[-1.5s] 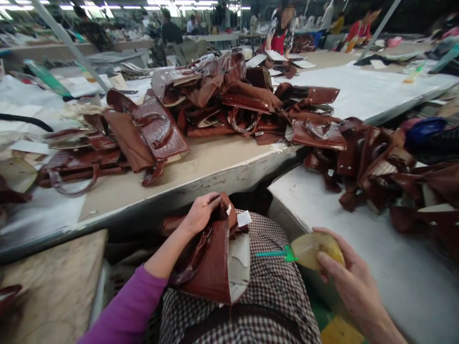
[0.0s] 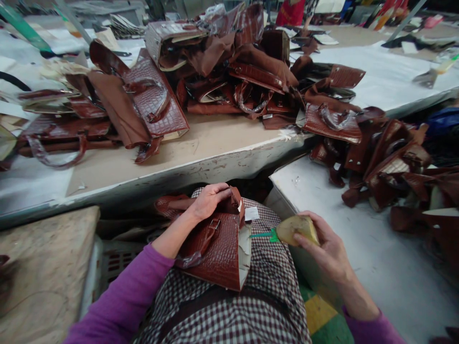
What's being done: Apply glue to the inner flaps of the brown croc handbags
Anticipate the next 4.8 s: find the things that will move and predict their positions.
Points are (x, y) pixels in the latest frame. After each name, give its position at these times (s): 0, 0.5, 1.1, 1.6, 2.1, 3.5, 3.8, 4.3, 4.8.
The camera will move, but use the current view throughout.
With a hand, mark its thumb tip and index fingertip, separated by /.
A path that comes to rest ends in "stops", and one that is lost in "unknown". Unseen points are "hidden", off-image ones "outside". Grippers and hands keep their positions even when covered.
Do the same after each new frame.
yellow glue bottle with green nozzle: (295, 230) (294, 237) (297, 244) (296, 258) (297, 261) (284, 253) stops
brown croc handbag: (214, 245) (214, 247) (214, 246) (214, 251) (215, 250) (164, 271) stops
left hand: (234, 192)/(232, 200) (234, 193)/(232, 199) (232, 192)/(230, 200) (230, 197)/(228, 205) (228, 195)/(227, 202) (189, 275)/(190, 287) (188, 274)/(189, 285) (186, 268)/(188, 276) (185, 269)/(186, 277)
right hand: (294, 233)/(299, 217) (294, 239)/(296, 220) (296, 247)/(298, 228) (297, 260)/(298, 240) (299, 263)/(300, 241) (284, 259)/(288, 239) (281, 254)/(283, 234) (284, 255)/(287, 234) (282, 257)/(284, 236)

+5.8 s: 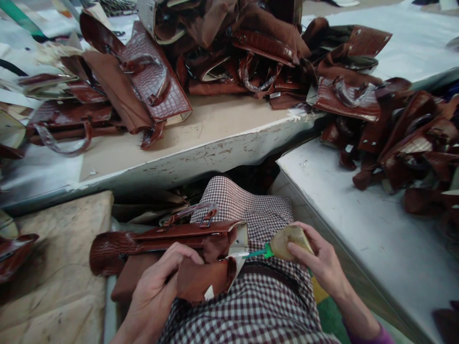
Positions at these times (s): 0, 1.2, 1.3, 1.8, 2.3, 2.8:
left hand: (197, 264)/(199, 271) (197, 261)/(201, 267) (197, 260)/(200, 267) (198, 260)/(201, 265) (198, 258)/(201, 265) (199, 253)/(201, 260)

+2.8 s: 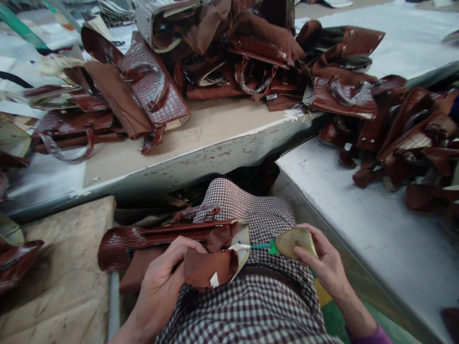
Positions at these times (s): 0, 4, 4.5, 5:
yellow glue bottle with green nozzle: (295, 243) hidden hidden (360, 245)
brown croc handbag: (176, 248) hidden outside hidden

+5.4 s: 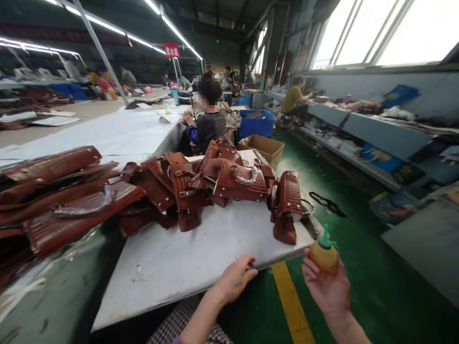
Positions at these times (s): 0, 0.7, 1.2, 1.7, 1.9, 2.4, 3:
yellow glue bottle with green nozzle: (324, 255) (321, 264) (318, 270) (268, 255) (262, 257) (276, 266) (232, 288)
brown croc handbag: (288, 203) (278, 198) (241, 277) (205, 275) (187, 274) (184, 270) hidden
left hand: (255, 271)/(259, 264) (274, 204)/(270, 203) (206, 276)/(208, 273) unknown

